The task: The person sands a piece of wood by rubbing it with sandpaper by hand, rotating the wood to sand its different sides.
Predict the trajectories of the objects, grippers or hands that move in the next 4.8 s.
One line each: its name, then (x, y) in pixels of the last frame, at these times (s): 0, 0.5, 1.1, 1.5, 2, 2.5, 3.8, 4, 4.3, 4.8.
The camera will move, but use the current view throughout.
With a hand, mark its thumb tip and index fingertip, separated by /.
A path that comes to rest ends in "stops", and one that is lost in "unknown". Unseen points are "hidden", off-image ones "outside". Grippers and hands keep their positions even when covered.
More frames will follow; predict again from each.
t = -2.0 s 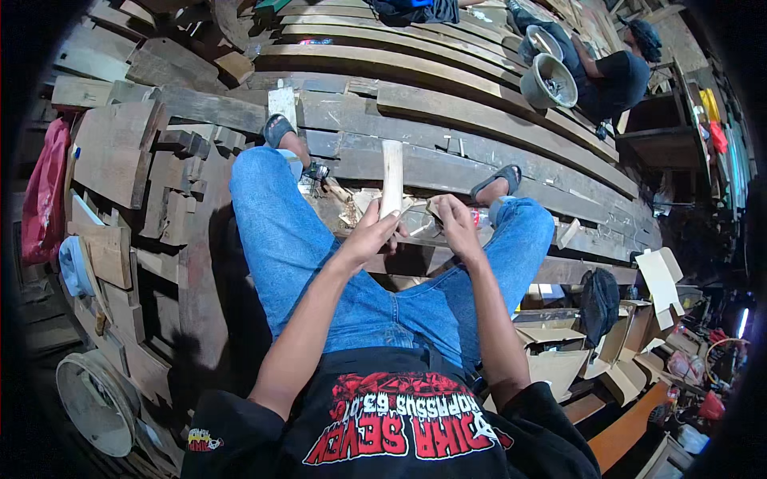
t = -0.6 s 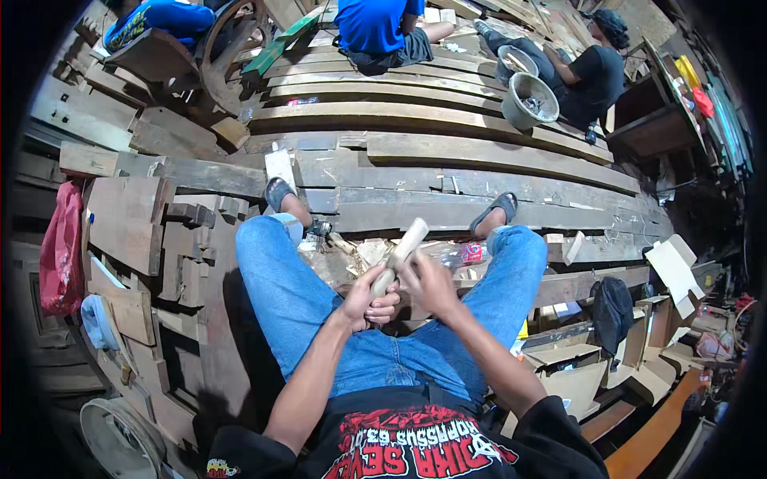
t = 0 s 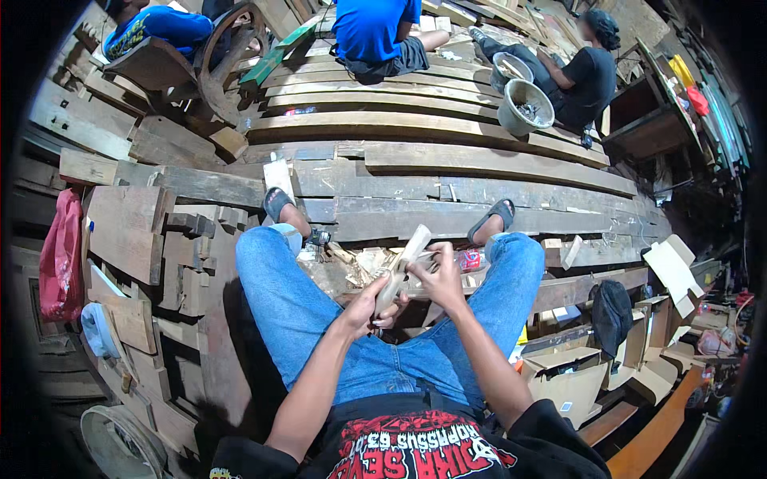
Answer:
small piece of sandpaper: (404, 265) (394, 273) (410, 255) (400, 257) (394, 261) (390, 257) (390, 269) (400, 250) (385, 252) (386, 265)
left hand: (386, 272)/(404, 294) (380, 275)/(391, 301) (404, 287)/(397, 302) (405, 294)/(399, 307) (398, 290)/(392, 308) (393, 290)/(390, 303) (386, 287)/(388, 303) (391, 284)/(391, 301) (381, 280)/(386, 303) (373, 276)/(389, 297)
right hand: (409, 263)/(432, 249) (394, 269)/(433, 234) (408, 252)/(455, 237) (401, 260)/(455, 240) (393, 258)/(438, 236) (391, 259)/(433, 240) (390, 266)/(413, 245) (402, 251)/(425, 236) (390, 254)/(408, 240) (391, 266)/(412, 246)

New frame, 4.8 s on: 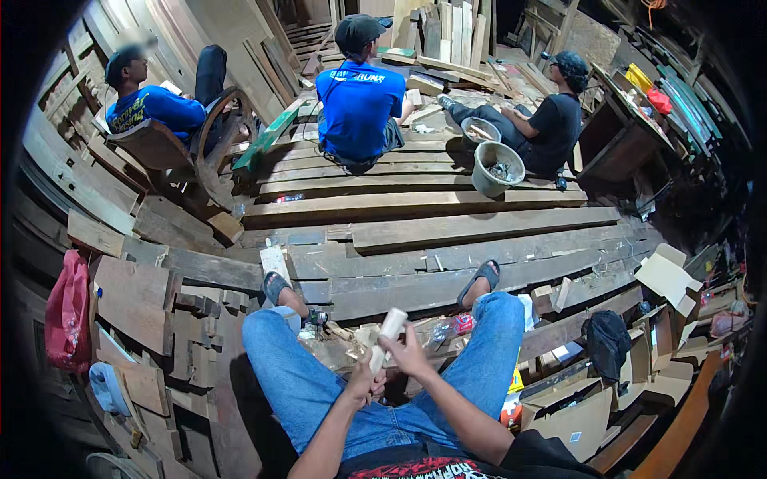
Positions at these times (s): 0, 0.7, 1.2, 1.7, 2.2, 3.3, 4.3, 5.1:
small piece of sandpaper: (379, 339) (374, 346) (384, 327) (373, 341) (375, 341) (388, 320) (388, 326) (396, 319)
right hand: (383, 339)/(401, 319) (378, 346)/(389, 335) (386, 329)/(402, 320) (373, 338)/(387, 331) (380, 338)/(389, 338) (393, 325)/(391, 333) (391, 329)/(393, 328) (398, 321)/(416, 311)

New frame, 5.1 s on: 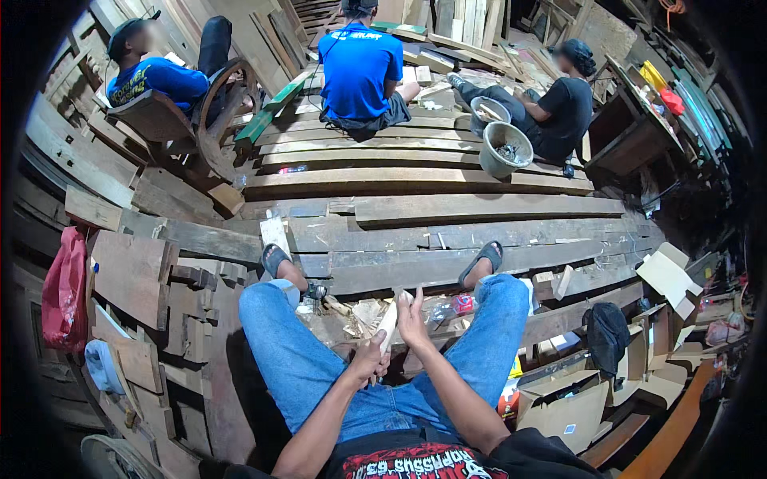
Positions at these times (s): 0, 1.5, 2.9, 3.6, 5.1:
small piece of sandpaper: (400, 295) (399, 295) (386, 314) (396, 294) (390, 304)
left hand: (378, 328)/(387, 350) (388, 330)/(392, 350) (386, 334)/(387, 353) (381, 329)/(388, 350) (403, 339)/(395, 347)
right hand: (402, 297)/(421, 288) (402, 298)/(412, 290) (390, 314)/(389, 313) (399, 296)/(424, 291) (394, 306)/(419, 292)

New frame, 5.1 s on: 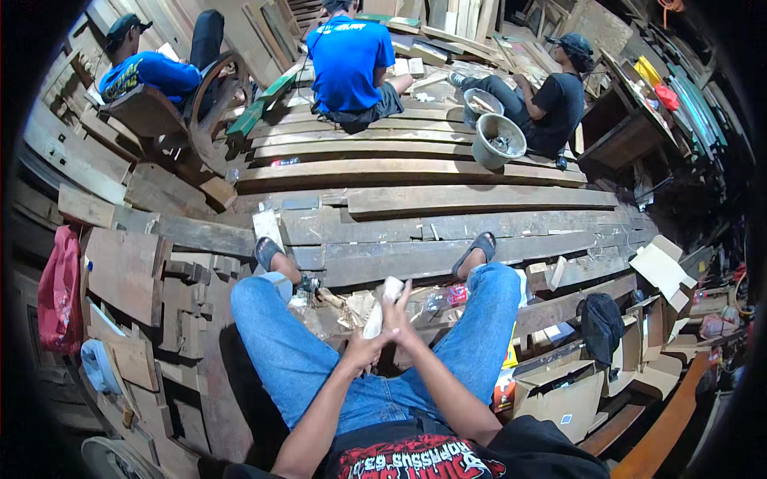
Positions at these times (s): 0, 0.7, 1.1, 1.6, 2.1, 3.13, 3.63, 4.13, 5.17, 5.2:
small piece of sandpaper: (381, 296) (386, 285) (380, 300) (380, 286) (367, 292) (385, 279) (368, 307) (376, 294) (372, 300) (378, 289)
left hand: (395, 331)/(388, 339) (396, 338)/(386, 338) (398, 332)/(390, 339) (390, 329)/(381, 345) (382, 323)/(375, 339) (386, 321)/(380, 337) (379, 318)/(374, 335) (384, 328)/(379, 341) stops
right hand: (385, 297)/(410, 283) (387, 288)/(414, 275) (380, 304)/(410, 285) (381, 286)/(407, 277) (371, 293)/(391, 281) (386, 284)/(392, 280) (373, 305)/(374, 299) (380, 295)/(389, 286) stops

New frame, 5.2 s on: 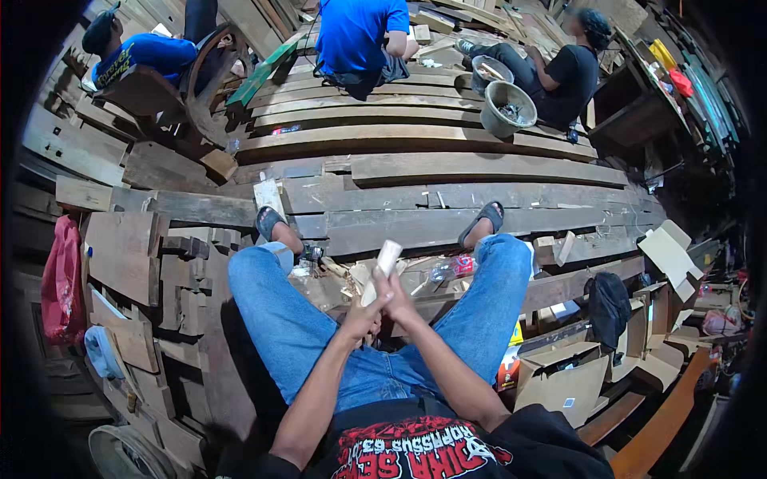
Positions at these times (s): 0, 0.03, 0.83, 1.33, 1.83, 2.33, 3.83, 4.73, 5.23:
pale wooden stick: (376, 278) (376, 285) (376, 280) (393, 288) (378, 290) (373, 286) (376, 286) (377, 288) (378, 282)
small piece of sandpaper: (374, 271) (380, 260) (376, 277) (401, 269) (387, 256) (371, 278) (386, 253) (382, 254) (375, 267)
left hand: (387, 301)/(383, 316) (391, 302)/(386, 316) (396, 303)/(385, 312) (412, 310)/(401, 317) (399, 308)/(388, 320) (390, 303)/(385, 313) (395, 304)/(385, 311) (387, 305)/(382, 315) (393, 302)/(388, 300)
right hand: (379, 267)/(390, 258) (382, 265)/(393, 255) (380, 281)/(378, 277) (400, 273)/(398, 278) (391, 260)/(387, 262) (372, 278)/(367, 286) (389, 259)/(406, 251) (385, 257)/(414, 244) (377, 269)/(401, 252)

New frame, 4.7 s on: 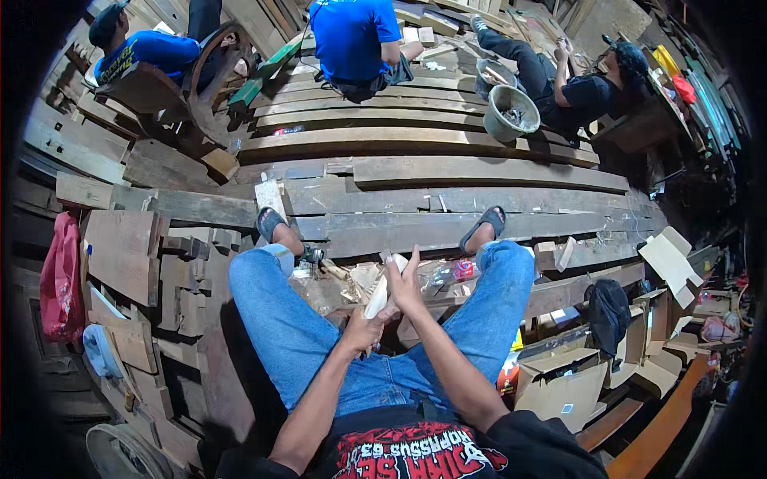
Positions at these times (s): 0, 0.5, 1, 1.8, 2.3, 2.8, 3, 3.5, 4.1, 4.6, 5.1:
small piece of sandpaper: (386, 257) (379, 271) (371, 291) (362, 288) (378, 271) (391, 260) (376, 285) (383, 263) (393, 256) (376, 276) (391, 254)
left hand: (390, 309)/(385, 319) (396, 307)/(390, 304) (392, 303)/(386, 312) (383, 297)/(375, 310) (390, 303)/(383, 304) (398, 305)/(392, 317) (388, 297)/(386, 310) (389, 303)/(385, 315) (395, 302)/(391, 313) (391, 298)/(384, 308) (400, 310)/(392, 313)
right hand: (389, 261)/(418, 248) (381, 273)/(405, 256) (371, 288)/(407, 261) (364, 290)/(385, 264) (380, 276)/(397, 260) (392, 262)/(401, 255) (381, 291)/(377, 285) (388, 265)/(381, 272) (398, 259)/(402, 254) (378, 280)/(382, 272) (392, 256)/(413, 247)

